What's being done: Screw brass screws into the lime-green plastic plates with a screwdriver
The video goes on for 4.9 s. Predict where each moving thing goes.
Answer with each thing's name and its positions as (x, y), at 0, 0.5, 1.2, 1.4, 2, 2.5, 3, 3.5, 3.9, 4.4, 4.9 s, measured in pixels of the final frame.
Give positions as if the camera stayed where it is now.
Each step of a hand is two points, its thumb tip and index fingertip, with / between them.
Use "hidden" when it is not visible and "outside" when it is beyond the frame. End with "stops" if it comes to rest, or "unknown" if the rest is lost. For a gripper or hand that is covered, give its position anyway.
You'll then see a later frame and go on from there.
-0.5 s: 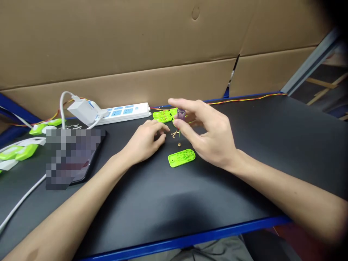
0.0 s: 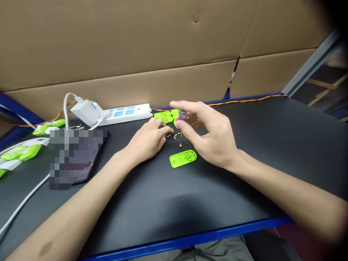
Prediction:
bent brass contact strip: (169, 136) (169, 141) (177, 145) (178, 146) hidden hidden hidden hidden hidden hidden hidden
left hand: (165, 135)/(174, 132) (168, 139)/(169, 139) (177, 146)/(176, 146) (179, 146)/(178, 145) (181, 146)/(179, 149) stops
right hand: (182, 123)/(171, 106) (183, 124)/(171, 107) (182, 123)/(171, 107) (183, 123)/(172, 106) (180, 122)/(173, 105) (181, 122)/(172, 104) (179, 123)/(173, 108) (188, 116)/(176, 94) (186, 117)/(175, 99) (186, 120)/(174, 96) (182, 121)/(174, 102)

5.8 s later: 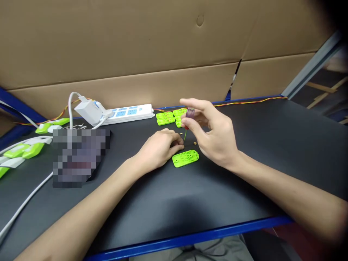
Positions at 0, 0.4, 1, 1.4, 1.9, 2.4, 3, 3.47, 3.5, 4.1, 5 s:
purple-handled screwdriver: (188, 122) (186, 123) (193, 121) (206, 119) (195, 126) (193, 130) (203, 128) (200, 128) (200, 128) (200, 128) (202, 120)
lime-green plastic plate: (185, 158) (185, 158) (185, 158) (187, 159) (191, 157) (193, 157) (189, 158) (189, 157) (188, 157) (187, 157) (185, 157)
small brass screw terminal: (183, 146) (183, 145) (182, 142) hidden hidden hidden (189, 153) (190, 153) (189, 153) (188, 152) hidden
left hand: (182, 146)/(181, 148) (182, 146)/(182, 148) (181, 143)/(182, 145) (190, 153)/(190, 155) (191, 152)/(187, 156) (194, 153)/(191, 156) (190, 165)/(182, 157) (191, 165)/(182, 159) (191, 165)/(182, 159) (190, 164)/(183, 157) (179, 146)/(179, 146)
right hand: (188, 121)/(181, 102) (188, 122)/(179, 102) (194, 117)/(191, 98) (203, 114)/(203, 95) (190, 132)/(184, 117) (188, 136)/(182, 122) (200, 122)/(200, 109) (197, 125)/(198, 111) (197, 125)/(198, 112) (198, 123)/(199, 108) (198, 117)/(198, 106)

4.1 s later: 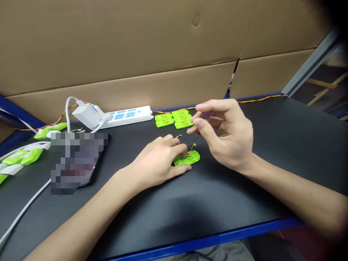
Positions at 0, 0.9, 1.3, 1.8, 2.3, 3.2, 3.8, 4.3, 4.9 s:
purple-handled screwdriver: (198, 130) (201, 121) (199, 124) (195, 124) (194, 120) (194, 123) (192, 127) stops
small brass screw terminal: (195, 144) (195, 144) (189, 148) (183, 146) (180, 148) stops
left hand: (190, 166)/(183, 159) (179, 148)/(179, 147) (182, 149)/(183, 147) (181, 150)/(183, 149) (177, 145)/(179, 147) (179, 150)/(180, 148) (180, 150)/(179, 151) stops
right hand: (197, 125)/(197, 110) (197, 119)/(196, 108) (196, 119)/(198, 108) (194, 118)/(196, 107) (192, 117)/(193, 111) (193, 119)/(194, 111) (193, 123)/(194, 114) stops

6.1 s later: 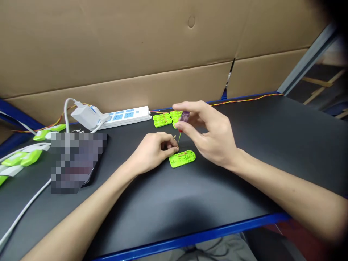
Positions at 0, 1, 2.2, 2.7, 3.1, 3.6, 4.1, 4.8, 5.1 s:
bent brass contact strip: (175, 136) hidden hidden (174, 143) (176, 147) (176, 147) (176, 147) (176, 147) hidden
left hand: (177, 149)/(177, 151) (178, 148)/(177, 151) (177, 146)/(174, 148) (172, 140)/(174, 138) (174, 144)/(178, 142) (175, 145)/(179, 144) (178, 146)/(180, 145) stops
right hand: (181, 125)/(173, 110) (181, 121)/(170, 104) (175, 127)/(169, 110) (177, 127)/(168, 112) (178, 126)/(169, 112) stops

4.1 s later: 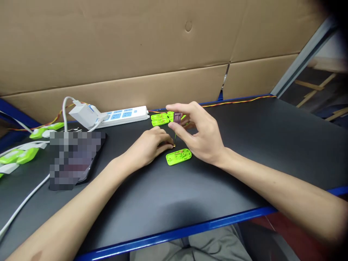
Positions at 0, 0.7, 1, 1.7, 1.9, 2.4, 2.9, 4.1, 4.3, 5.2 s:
right hand: (174, 124)/(167, 110) (175, 124)/(165, 109) (176, 125)/(166, 109) (178, 123)/(165, 103) (175, 122)/(166, 102) (171, 123)/(163, 106) (172, 122)/(163, 108) (169, 124)/(166, 110) (176, 120)/(162, 101) (175, 121)/(161, 103)

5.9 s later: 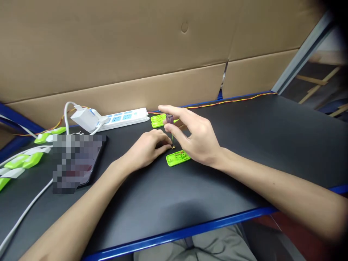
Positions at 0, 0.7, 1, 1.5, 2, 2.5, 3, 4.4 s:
purple-handled screwdriver: (170, 124) (171, 123) (170, 124) (171, 124) (172, 125) (178, 120) (174, 123) (189, 116)
left hand: (170, 146)/(172, 146) (171, 145)/(173, 145) (171, 145)/(173, 147) (173, 147)/(173, 146) (173, 147)/(170, 151) (172, 144)/(170, 145) (171, 146)/(170, 146) (188, 154)/(182, 155)
right hand: (171, 125)/(159, 110) (173, 126)/(161, 109) (168, 127)/(158, 113) (165, 128)/(162, 114) (164, 130)/(164, 117) (168, 123)/(174, 110) (172, 128)/(165, 108) (186, 114)/(187, 98)

